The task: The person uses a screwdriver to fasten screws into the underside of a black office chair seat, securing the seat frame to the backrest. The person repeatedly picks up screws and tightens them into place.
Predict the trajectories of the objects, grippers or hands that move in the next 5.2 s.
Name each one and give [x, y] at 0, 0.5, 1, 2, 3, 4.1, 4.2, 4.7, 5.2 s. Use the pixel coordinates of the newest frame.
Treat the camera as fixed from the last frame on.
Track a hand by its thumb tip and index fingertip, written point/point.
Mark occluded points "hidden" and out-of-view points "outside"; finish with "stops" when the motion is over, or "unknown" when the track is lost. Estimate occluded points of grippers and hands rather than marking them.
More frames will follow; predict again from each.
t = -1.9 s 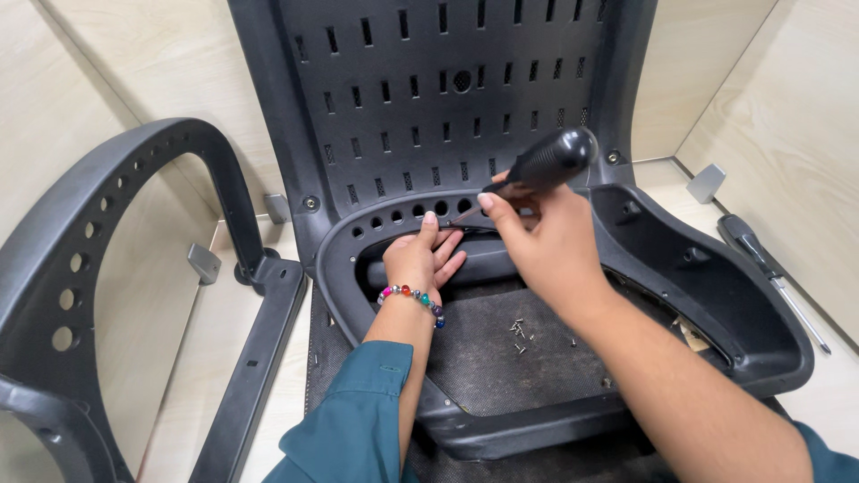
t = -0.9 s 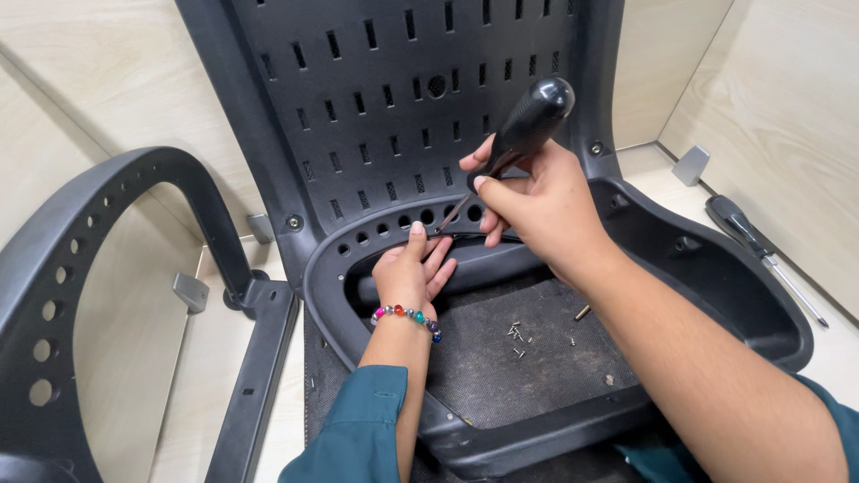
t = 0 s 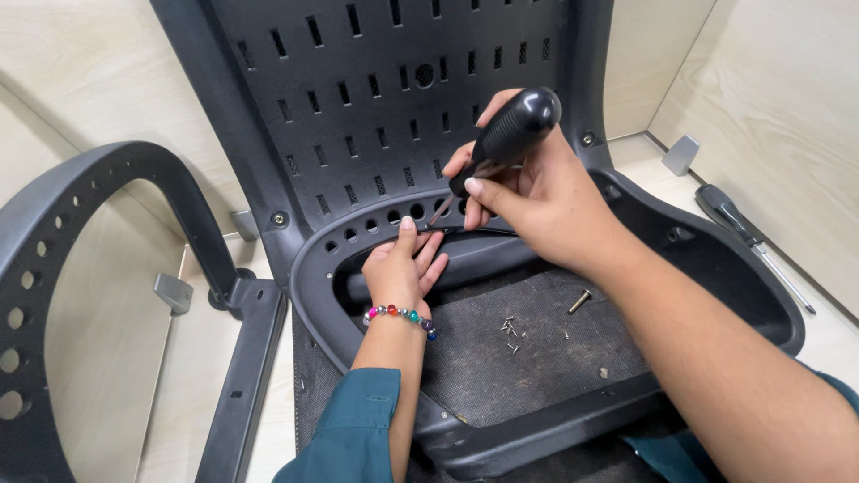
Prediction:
black-handled screwdriver: [490, 153] [493, 150] [479, 152] [496, 180] [501, 182] [492, 180] [492, 181] [517, 196] [506, 196]
right hand: [469, 187]/[482, 118] [470, 154]/[482, 138] [478, 171]/[491, 92] [515, 135]/[502, 114] [529, 197]/[525, 145] [533, 185]/[504, 145] [528, 186]/[509, 158] [542, 159]/[578, 99] [503, 212]/[514, 193]

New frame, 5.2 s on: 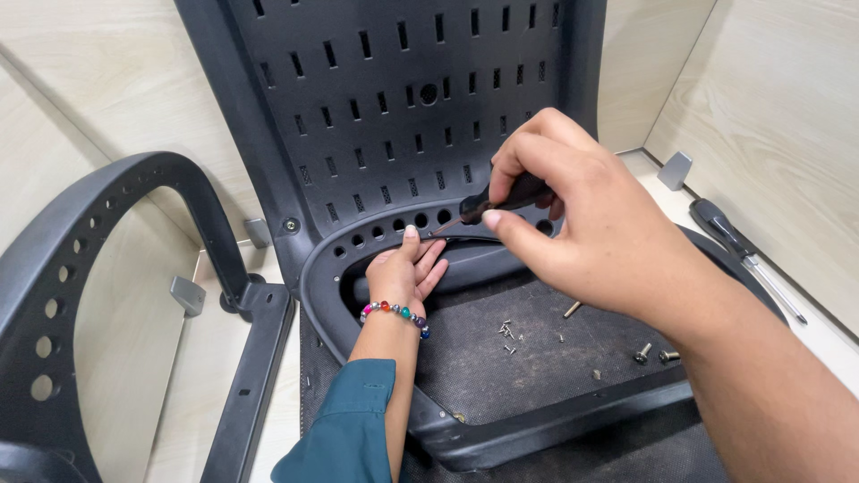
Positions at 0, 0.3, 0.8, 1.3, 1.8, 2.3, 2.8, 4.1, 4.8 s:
black-handled screwdriver: [495, 200] [493, 198] [486, 196] [487, 206] [493, 207] [510, 229] [549, 269] [557, 279] [557, 280]
left hand: [411, 228]/[426, 238] [412, 228]/[427, 237] [424, 226]/[427, 239] [425, 227]/[428, 234] [424, 227]/[426, 233] [422, 227]/[426, 237] [426, 230]/[425, 233] [416, 234]/[413, 228] [425, 241]/[420, 243]
right hand: [492, 214]/[503, 197] [486, 175]/[510, 104] [491, 200]/[502, 148] [483, 220]/[484, 176] [473, 219]/[500, 186] [519, 249]/[500, 216] [614, 212]/[603, 227] [618, 233]/[597, 252] [616, 232]/[596, 252]

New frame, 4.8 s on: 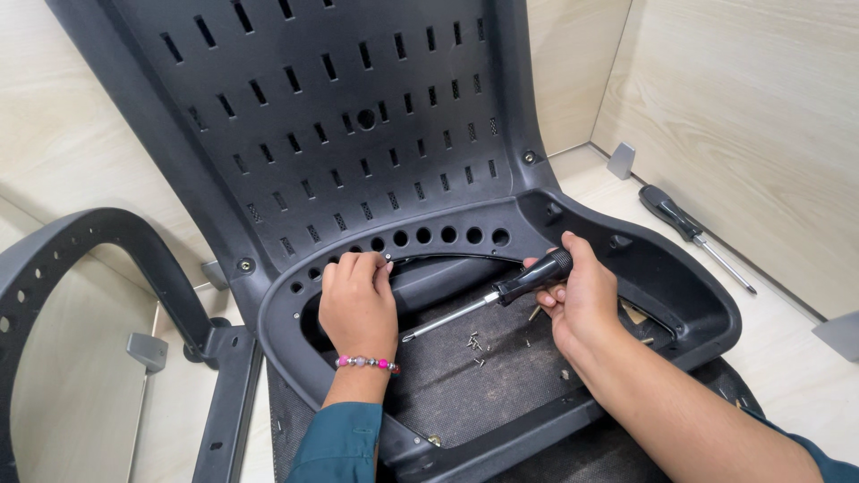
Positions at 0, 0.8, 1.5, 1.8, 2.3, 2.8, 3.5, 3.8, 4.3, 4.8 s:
left hand: [387, 263]/[382, 266] [383, 264]/[384, 254] [390, 256]/[386, 253] [390, 252]/[383, 251] [384, 256]/[385, 253] [397, 243]/[382, 251] [394, 253]/[381, 250] [393, 250]/[376, 255] [404, 240]/[391, 258] [493, 343]/[474, 344]

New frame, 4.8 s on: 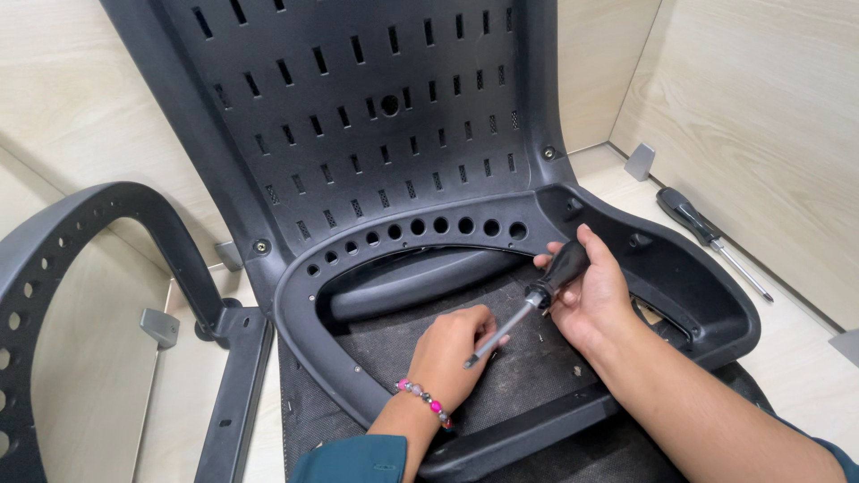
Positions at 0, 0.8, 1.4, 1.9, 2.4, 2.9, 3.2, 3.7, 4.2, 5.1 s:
black-handled screwdriver: [550, 282] [540, 277] [528, 261] [493, 253] [396, 264] [363, 261] [344, 257] [290, 234] [292, 235] [312, 280]
left hand: [505, 337]/[486, 337] [504, 335]/[494, 334] [389, 264]/[441, 280] [384, 284]/[393, 272] [264, 306]/[264, 307] [280, 304]/[302, 295] [286, 303]/[305, 294] [293, 311]/[312, 294] stops
right hand: [585, 227]/[555, 248] [588, 223]/[555, 247] [597, 220]/[557, 245] [502, 243]/[511, 223] [392, 283]/[404, 235] [359, 279]/[372, 232] [336, 275]/[348, 225] [241, 264]/[292, 250] [270, 275]/[273, 204] [313, 299]/[308, 299]

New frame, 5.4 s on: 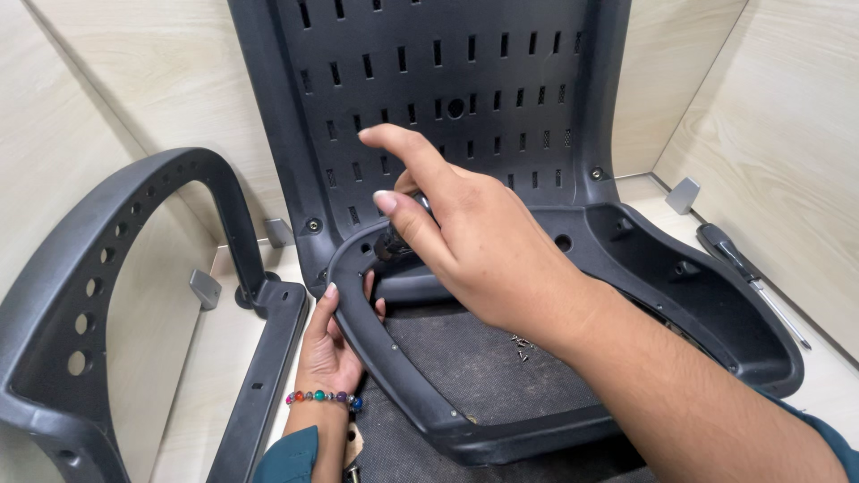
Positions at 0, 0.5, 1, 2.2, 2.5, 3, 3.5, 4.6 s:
black-handled screwdriver: [397, 236] [394, 237] [411, 246] [409, 231] [396, 244] [403, 235] [411, 253] [413, 236]
right hand: [382, 198]/[378, 143] [381, 272]/[375, 219] [372, 263]/[374, 255] [421, 208]/[435, 189] [416, 268]/[384, 231] [401, 228]/[410, 192] [404, 238]/[423, 254] [440, 250]/[427, 203]

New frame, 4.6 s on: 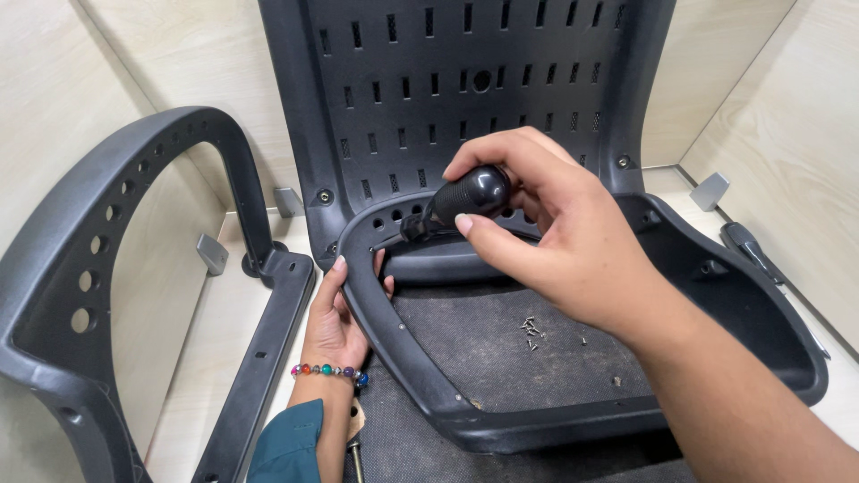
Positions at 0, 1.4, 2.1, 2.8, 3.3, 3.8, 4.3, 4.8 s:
black-handled screwdriver: [440, 211] [498, 231] [560, 261] [554, 269] [559, 271] [629, 272] [622, 274] [613, 267]
left hand: [345, 259]/[358, 249] [348, 259]/[359, 250] [373, 260]/[350, 242] [385, 253]/[375, 256] [387, 232]/[372, 240] [542, 353]/[532, 343] [541, 361]/[540, 348] [480, 307]/[479, 303]
right hand: [468, 228]/[457, 176] [533, 240]/[530, 205] [621, 252]/[611, 264] [620, 253]/[605, 267] [623, 254]/[606, 269] [633, 270]/[617, 277] [633, 269]/[619, 280] [630, 271]/[611, 277]

